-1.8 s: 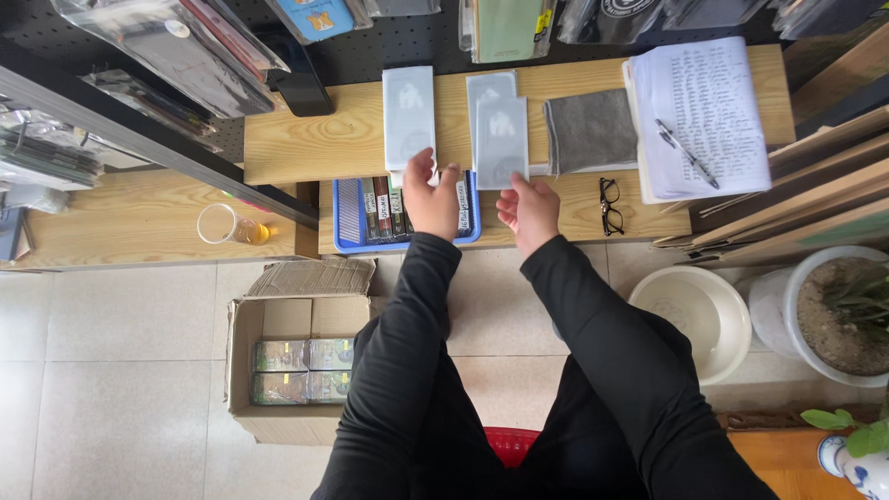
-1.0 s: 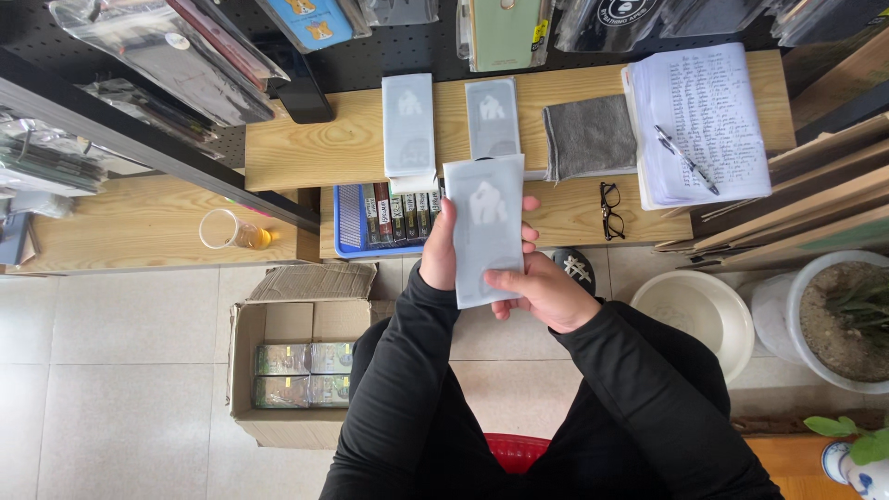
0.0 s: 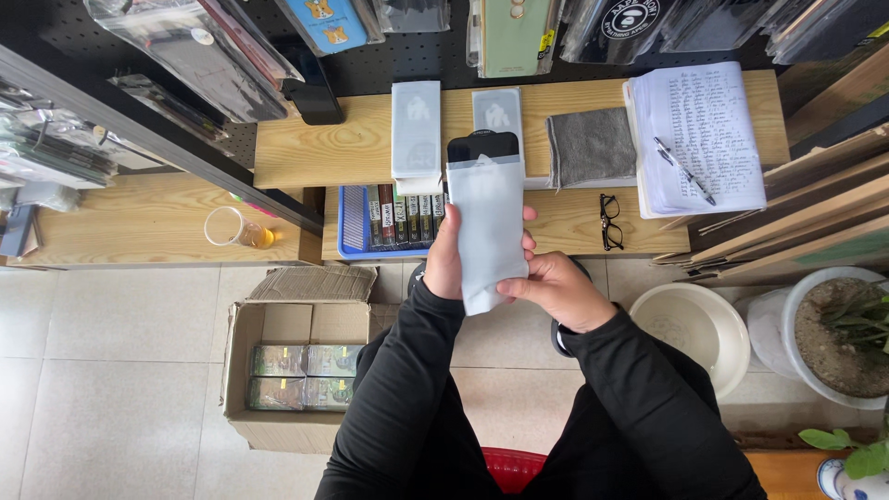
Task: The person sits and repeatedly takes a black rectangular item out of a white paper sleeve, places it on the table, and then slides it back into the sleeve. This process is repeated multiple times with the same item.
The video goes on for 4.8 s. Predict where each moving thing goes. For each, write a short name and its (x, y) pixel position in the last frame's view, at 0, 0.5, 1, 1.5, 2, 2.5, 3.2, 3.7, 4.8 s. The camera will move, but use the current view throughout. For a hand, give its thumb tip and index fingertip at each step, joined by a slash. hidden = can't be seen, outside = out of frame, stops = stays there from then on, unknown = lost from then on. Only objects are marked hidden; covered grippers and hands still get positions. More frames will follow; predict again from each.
white translucent paper sleeve: (489, 233) (552, 296) (557, 298) (566, 311) (557, 310) (530, 273) (496, 253) (469, 235) (472, 235)
black glass screen protector: (483, 150) (577, 209) (577, 209) (601, 213) (606, 222) (538, 261) (502, 243) (474, 223) (480, 224)
left hand: (443, 207)/(531, 214) (537, 256)/(602, 283) (542, 269)/(613, 271) (553, 292)/(624, 296) (540, 244)/(613, 261) (504, 217)/(571, 221) (462, 206)/(506, 200) (431, 188)/(493, 181) (440, 183)/(501, 185)
right hand: (495, 286)/(498, 289) (635, 200)/(554, 170) (630, 197)/(559, 176) (670, 177)/(599, 153) (682, 159)/(618, 139) (599, 183)/(558, 165) (524, 277)/(493, 223) (489, 337)/(453, 289) (480, 328)/(450, 281)

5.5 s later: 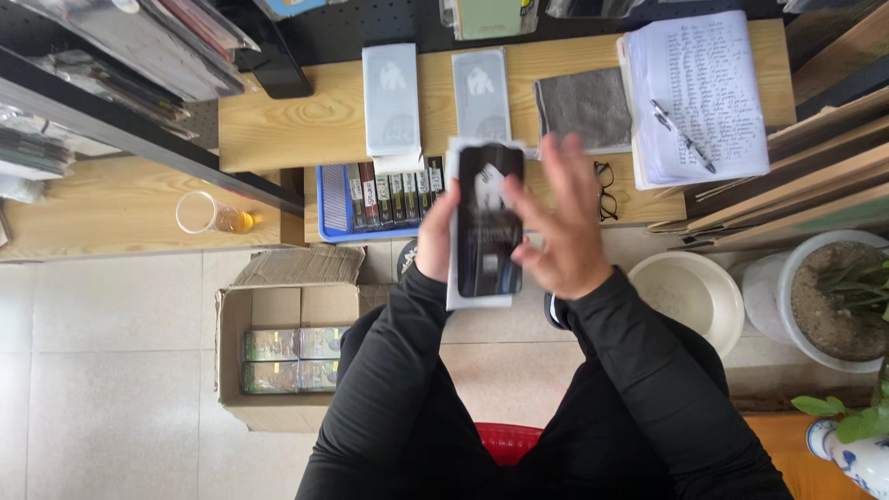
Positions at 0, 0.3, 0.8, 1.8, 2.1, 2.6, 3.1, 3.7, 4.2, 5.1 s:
white translucent paper sleeve: (481, 228) (445, 215) (497, 239) (489, 232) (489, 231) (452, 202) (401, 179) (412, 187) (427, 191) (434, 201)
black glass screen protector: (489, 219) (456, 201) (514, 246) (495, 226) (495, 221) (458, 198) (401, 172) (416, 178) (428, 183) (457, 196)
left hand: (452, 184)/(507, 183) (413, 166)/(474, 158) (498, 202)/(533, 197) (459, 189)/(514, 181) (463, 182)/(510, 176) (416, 158)/(473, 142) (352, 149)/(384, 115) (358, 151)/(408, 121) (374, 154)/(421, 129) (435, 160)/(431, 132)
right hand: (518, 258)/(499, 183) (460, 325)/(425, 271) (526, 236)/(504, 175) (532, 208)/(532, 140) (532, 197)/(527, 130) (515, 226)/(485, 170) (505, 282)/(462, 231) (493, 278)/(464, 225) (469, 305)/(444, 247) (487, 318)/(453, 267)

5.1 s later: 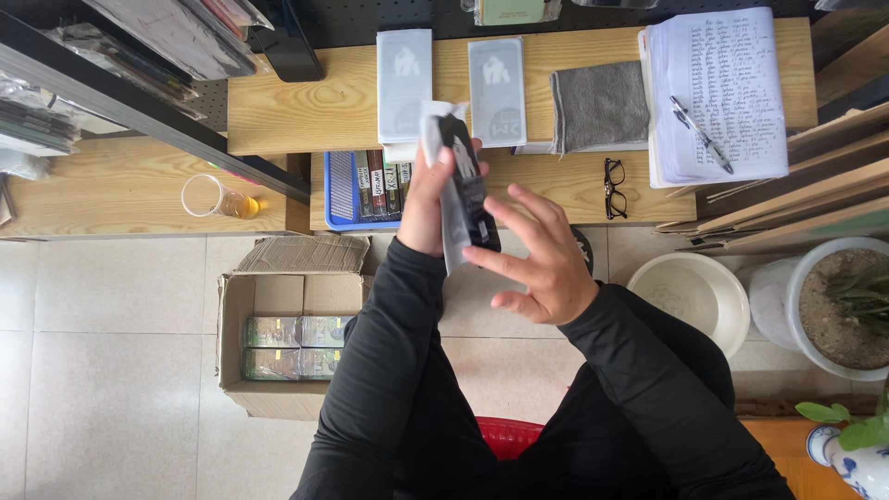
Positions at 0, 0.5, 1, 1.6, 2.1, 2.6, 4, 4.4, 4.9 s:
white translucent paper sleeve: (446, 192) (505, 222) (506, 203) (490, 206) (493, 210) (495, 208) (489, 223) stops
black glass screen protector: (469, 187) (525, 237) (533, 217) (589, 207) (592, 211) (588, 203) (506, 183) stops
left hand: (449, 150)/(444, 121) (546, 230)/(533, 154) (550, 215)/(509, 133) (524, 204)/(527, 158) (512, 198)/(518, 171) (512, 193)/(522, 170) (471, 177)/(526, 167) (466, 176)/(530, 168) (467, 174)/(521, 169)
right hand: (498, 312)/(465, 259) (563, 233)/(529, 176) (553, 186)/(543, 141) (665, 163)/(544, 178) (675, 166)/(545, 183) (665, 153)/(538, 174) (593, 161)/(575, 127) (557, 197)/(533, 185) (551, 184)/(533, 176)

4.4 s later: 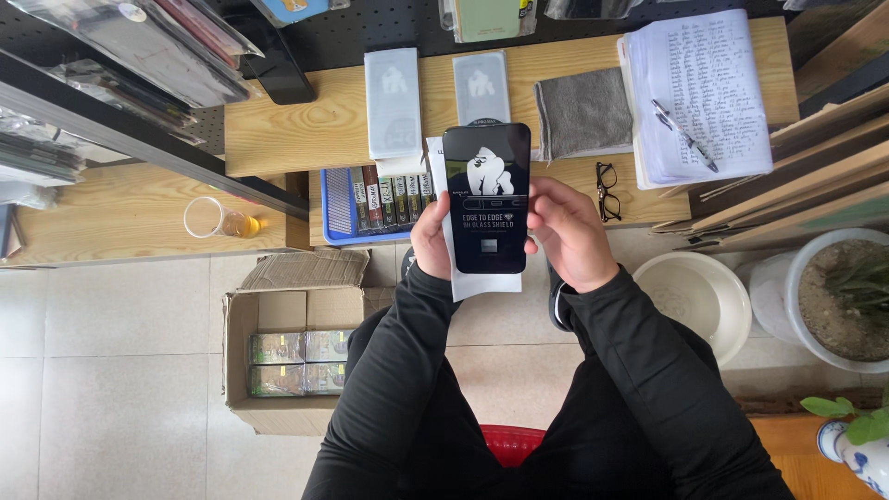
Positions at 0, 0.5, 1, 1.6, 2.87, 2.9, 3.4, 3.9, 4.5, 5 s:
white translucent paper sleeve: (475, 229) (475, 224) (479, 224) (474, 223) (515, 219) (512, 219) (507, 227) (502, 243) (492, 215) (493, 207)
black glass screen protector: (488, 197) (487, 191) (486, 189) (483, 189) (566, 198) (574, 195) (567, 218) (602, 178) (584, 160) (580, 159)
left hand: (450, 186)/(511, 175) (452, 184)/(504, 176) (446, 172)/(509, 167) (445, 171)/(511, 160) (515, 199)/(525, 193) (510, 195)/(518, 198) (518, 228)/(508, 232) (506, 197)/(502, 192) (493, 199)/(492, 193) (499, 202)/(503, 194)
right hand: (541, 202)/(519, 191) (535, 190)/(518, 183) (533, 189)/(518, 182) (535, 201)/(515, 189) (582, 169)/(606, 117) (599, 163)/(618, 111) (594, 189)/(599, 109) (659, 142)/(644, 106) (639, 132)/(637, 121) (624, 129)/(645, 119)

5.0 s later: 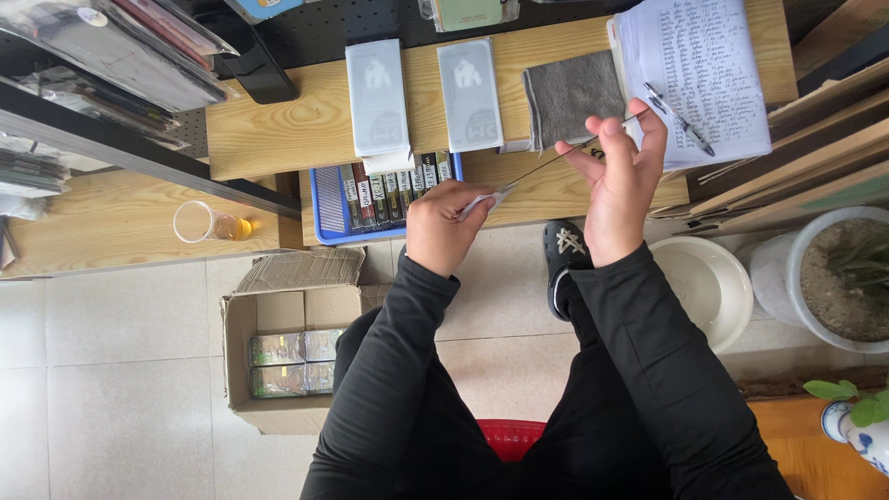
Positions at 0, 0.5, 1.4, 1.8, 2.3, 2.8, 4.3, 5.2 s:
white translucent paper sleeve: (482, 204) (482, 210) (501, 207) (488, 238) (500, 227) (479, 210) (460, 182) (356, 112)
black glass screen protector: (569, 151) (550, 160) (565, 158) (496, 188) hidden hidden hidden hidden
left hand: (489, 198)/(492, 190) (496, 206)/(497, 199) (506, 205)/(507, 200) (478, 179)/(490, 188) (509, 208)/(502, 194) (470, 172)/(468, 172) (428, 154)/(438, 167) (360, 147)/(343, 118)
right hand: (613, 119)/(635, 107) (563, 137)/(609, 100) (574, 139)/(625, 95) (486, 217)/(490, 169) (516, 193)/(519, 159) (479, 233)/(484, 225) (461, 235)/(466, 265) (475, 228)/(478, 240)

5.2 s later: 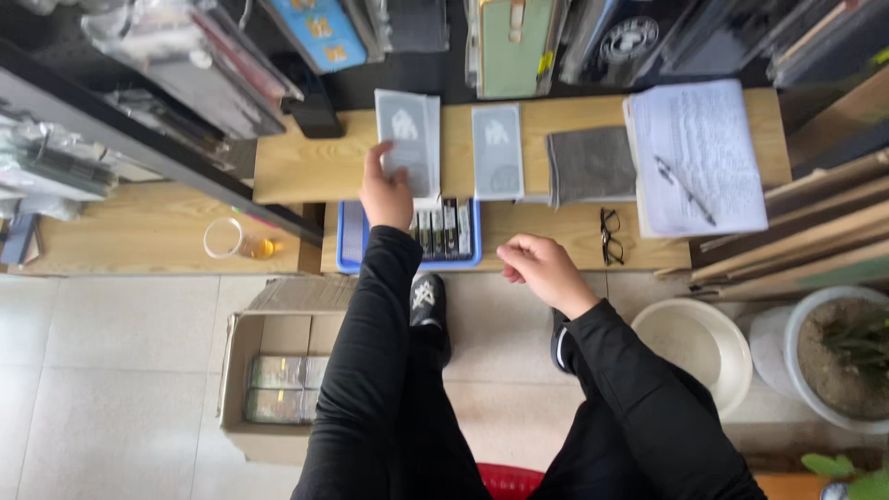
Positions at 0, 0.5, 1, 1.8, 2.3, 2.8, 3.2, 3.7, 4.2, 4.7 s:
white translucent paper sleeve: (403, 142) (418, 127) stops
white translucent paper sleeve: (497, 151) (497, 151) (500, 139) (516, 145) (469, 171) (482, 211) (498, 210) (569, 292) (581, 302) (521, 267)
black glass screen protector: hidden hidden hidden hidden hidden hidden (493, 136) (603, 196) (654, 185) (531, 263)
left hand: (401, 172)/(391, 146) (444, 161)/(415, 150) (448, 159)/(413, 143) (450, 158)/(412, 138) (430, 144)/(485, 128) (434, 176)/(516, 173) (450, 181)/(541, 187) (534, 227)/(558, 228) (567, 256)/(634, 254) (498, 207)/(537, 204)
right hand: (500, 251)/(501, 263) (499, 171)/(525, 167) (505, 175)/(535, 165) (536, 178)/(533, 183) (500, 213)/(500, 224) (490, 252)/(492, 263) (514, 243)/(510, 248) (660, 200)/(581, 161) (742, 159)/(691, 120) (582, 185)/(543, 165)

